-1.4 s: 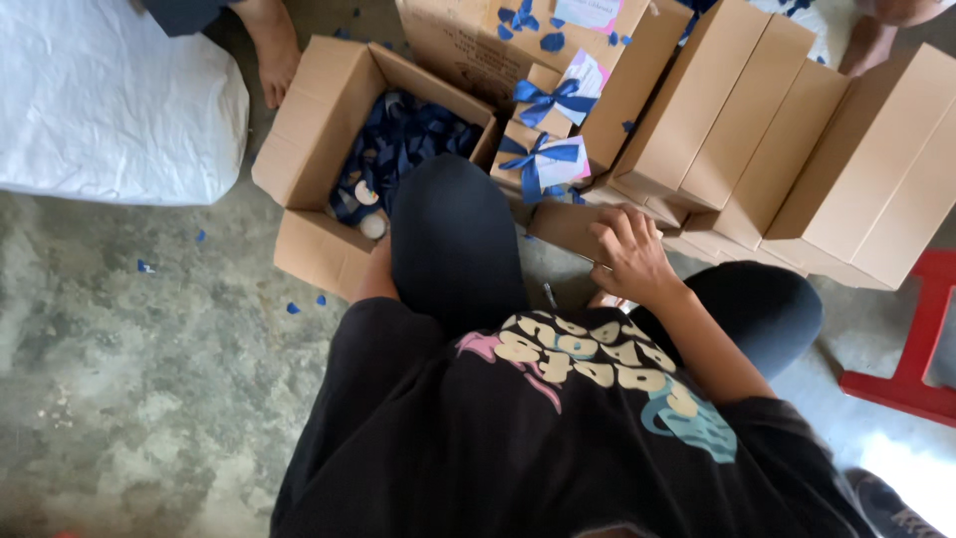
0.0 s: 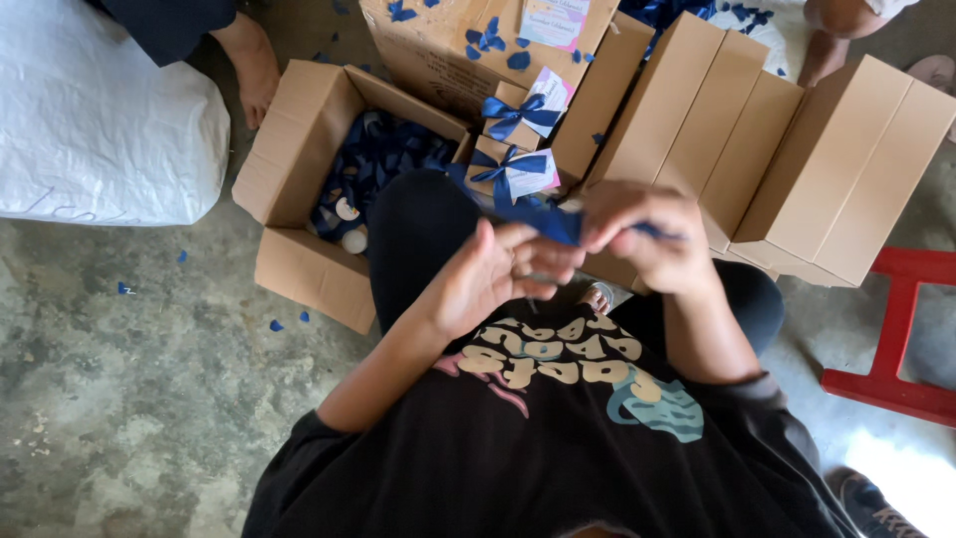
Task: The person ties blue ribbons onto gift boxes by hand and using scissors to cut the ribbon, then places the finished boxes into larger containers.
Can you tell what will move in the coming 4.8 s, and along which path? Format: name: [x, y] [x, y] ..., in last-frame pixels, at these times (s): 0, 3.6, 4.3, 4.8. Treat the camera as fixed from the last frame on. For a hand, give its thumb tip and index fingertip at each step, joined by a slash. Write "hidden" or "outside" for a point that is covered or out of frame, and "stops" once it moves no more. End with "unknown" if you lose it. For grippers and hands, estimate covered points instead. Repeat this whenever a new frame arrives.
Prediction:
blue satin ribbon: [556, 224] [684, 275] [564, 288] [553, 234]
tall brown gift box: [609, 269] [609, 269] [609, 269] [621, 229]
left hand: [483, 221]/[556, 242] [463, 158]/[486, 150] [336, 108]/[339, 103] [441, 121]/[437, 118]

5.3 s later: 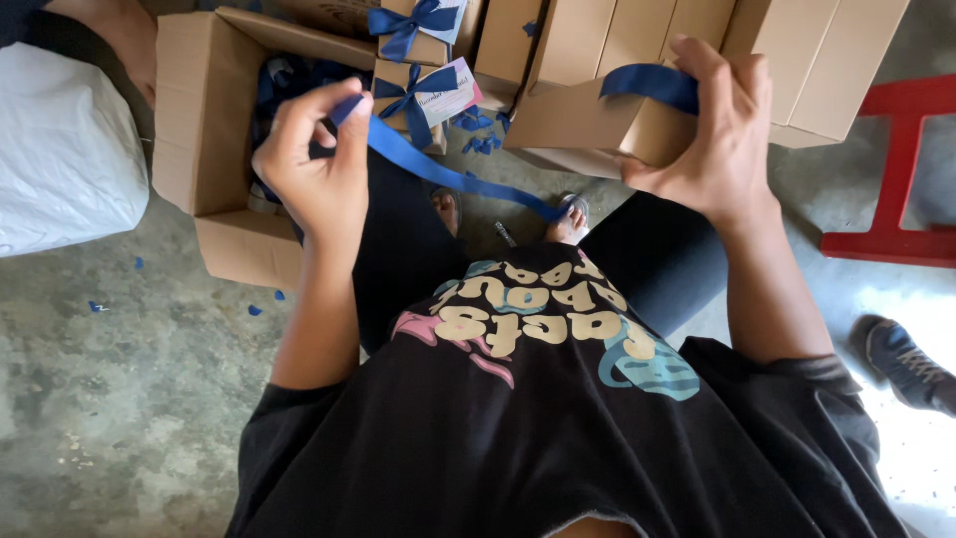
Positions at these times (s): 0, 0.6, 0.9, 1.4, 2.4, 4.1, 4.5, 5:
blue satin ribbon: [463, 182] [435, 174] [456, 178] [454, 163] [444, 169] [660, 165] [623, 152] [603, 107]
tall brown gift box: [597, 129] [583, 154] [578, 175] [526, 150] [511, 166] [531, 155] stops
left hand: [363, 97]/[356, 90] [357, 104]/[356, 99] [384, 115]/[380, 108] [418, 124]/[415, 112] [419, 117]/[417, 108] [498, 185]/[515, 109] [430, 97]/[445, 84] unknown
right hand: [618, 152]/[679, 49] [618, 195]/[641, 98] [599, 210]/[613, 135] [551, 181]/[566, 102] [510, 201]/[494, 110] [867, 89]/[872, 85] [833, 24]/[853, 29] [698, 13]/[689, 7]

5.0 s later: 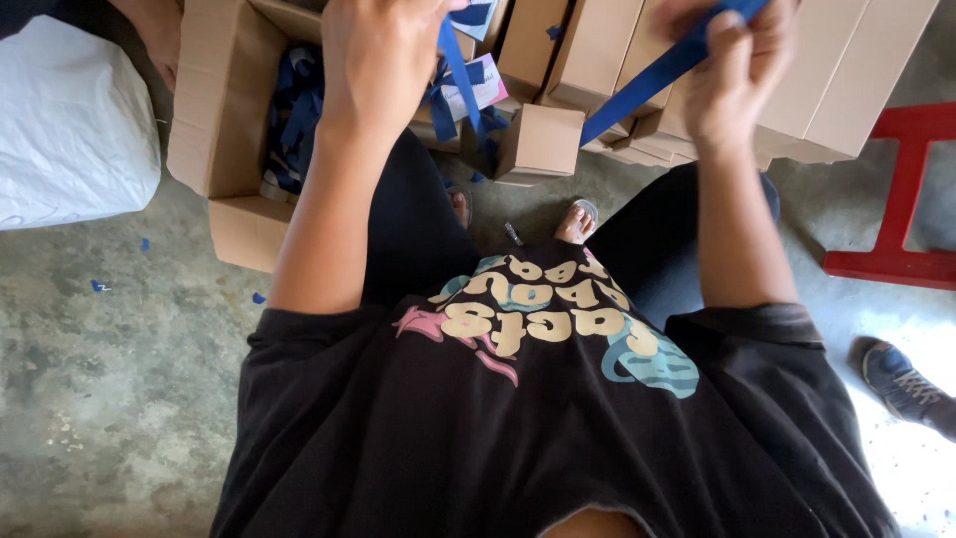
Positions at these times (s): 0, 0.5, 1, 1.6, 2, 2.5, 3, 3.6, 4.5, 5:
blue satin ribbon: [627, 99] [618, 113] [612, 128] [604, 126] [591, 111] [535, 124] [550, 133] [531, 143] [538, 161] [558, 134]
right hand: [726, 9]/[717, 5] [718, 26]/[723, 40] [687, 69]/[680, 76] [618, 111]/[622, 100] [591, 115]/[594, 102] [547, 122]/[549, 112] [642, 118]/[654, 120] [571, 161]/[574, 138] [560, 148]/[571, 153] [595, 104]/[579, 112]

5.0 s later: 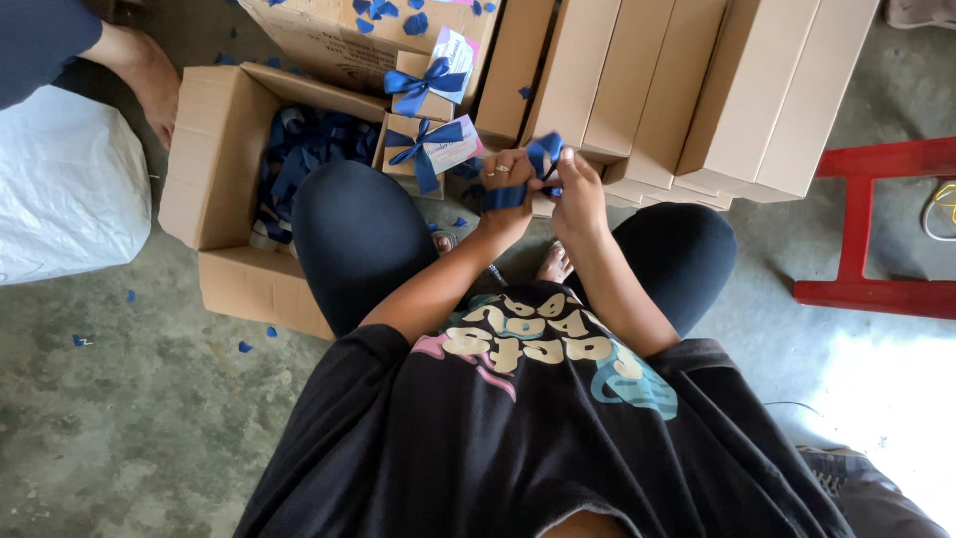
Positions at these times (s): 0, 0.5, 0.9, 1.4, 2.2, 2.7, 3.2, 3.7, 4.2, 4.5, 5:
blue satin ribbon: [530, 176] [535, 196] [535, 162] [528, 161] [520, 161] [537, 162] [541, 174] [531, 196] [524, 185] [530, 185] [533, 178]
left hand: [542, 182]/[530, 177] [542, 179]/[543, 178] [536, 175]/[541, 174] [526, 169]/[520, 127] [527, 200]/[517, 176] [528, 181]/[519, 185] [531, 182]/[517, 182] [523, 191]/[524, 169] [517, 182]/[512, 178] stops
right hand: [562, 149]/[549, 157] [582, 184]/[598, 133] [567, 151]/[560, 161] [557, 167]/[551, 173] [537, 179]/[531, 162] [561, 159]/[541, 152] [543, 185]/[551, 186] [543, 178]/[520, 177] [536, 168]/[534, 171] [544, 195]/[543, 189] [540, 189]/[548, 169]

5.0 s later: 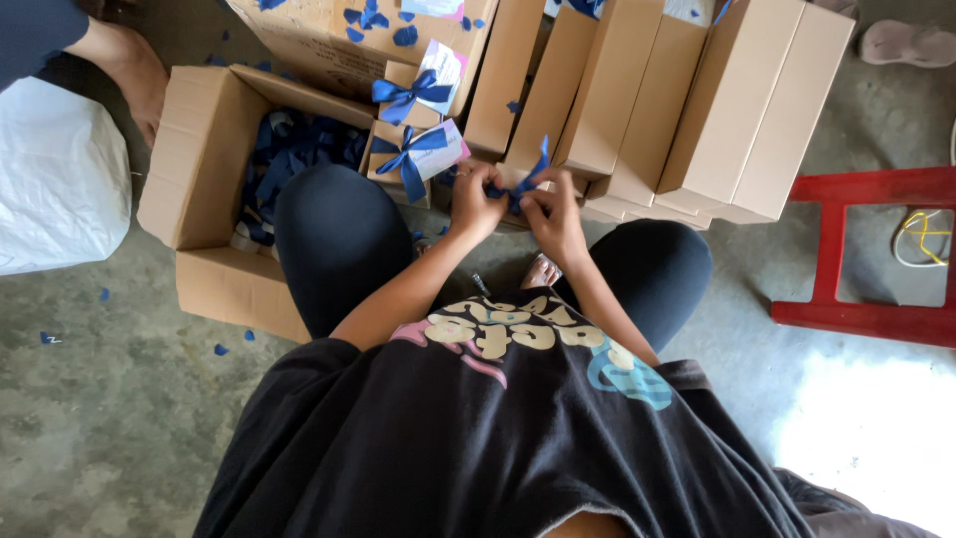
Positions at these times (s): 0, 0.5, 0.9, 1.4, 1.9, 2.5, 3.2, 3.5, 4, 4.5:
blue satin ribbon: [520, 190] [516, 187] [518, 196] [507, 207] [508, 193] [514, 183] [506, 147] [489, 147] [479, 141] [487, 164]
left hand: [505, 195]/[497, 186] [510, 198]/[495, 190] [516, 196]/[483, 181] [518, 191]/[482, 207] [520, 189]/[496, 194] [501, 190]/[475, 177] [510, 119]/[521, 147] [486, 96]/[512, 99] [464, 83]/[473, 71] [474, 112]/[476, 88]
right hand: [526, 201]/[534, 182] [516, 196]/[524, 194] [522, 213]/[539, 209] [462, 244]/[465, 250] [521, 205]/[531, 199] [563, 144]/[565, 149] [538, 50]/[530, 60] [427, 12]/outside [440, 2]/[433, 0] outside

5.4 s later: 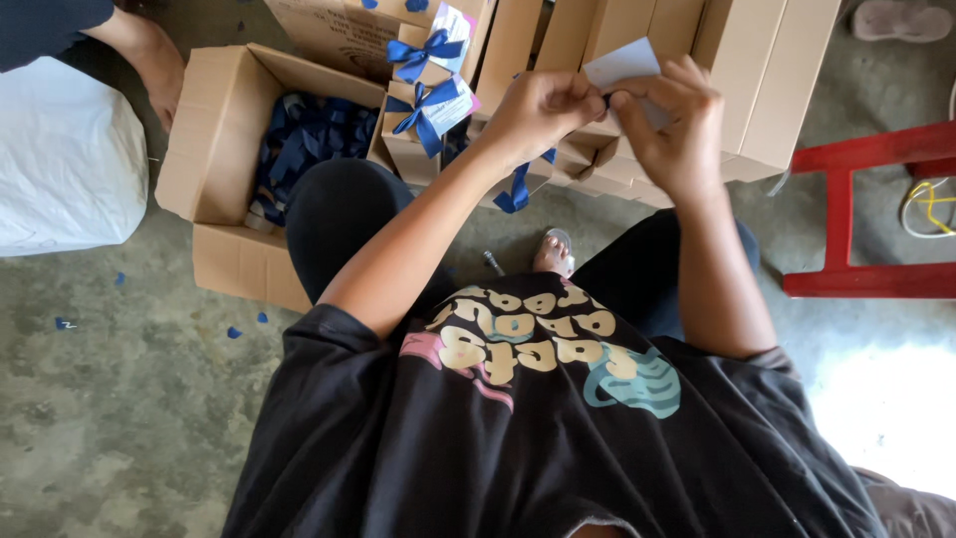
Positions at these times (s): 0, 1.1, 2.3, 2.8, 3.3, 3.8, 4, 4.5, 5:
blue satin ribbon: [523, 176] [591, 111] [558, 88] [544, 129] [551, 124] [559, 113] [575, 112] [577, 127] [587, 158]
white and pink gift tag: [626, 73] [660, 92] [622, 71] [629, 72] [609, 83] [595, 95] [582, 139] [569, 151] [558, 149]
left hand: [602, 110]/[600, 112] [632, 109]/[634, 100] [593, 82]/[595, 68] [598, 74]/[599, 77] [587, 110]/[586, 112] [559, 127]/[549, 134] [573, 125]/[572, 118] [545, 154]/[537, 153] [530, 131]/[534, 138]
right hand: [613, 94]/[609, 95] [660, 94]/[649, 78] [620, 96]/[601, 83] [598, 117]/[597, 90] [597, 109]/[598, 108] [608, 102]/[600, 109] [619, 88]/[609, 92] [660, 70]/[649, 73] [666, 139]/[647, 122]

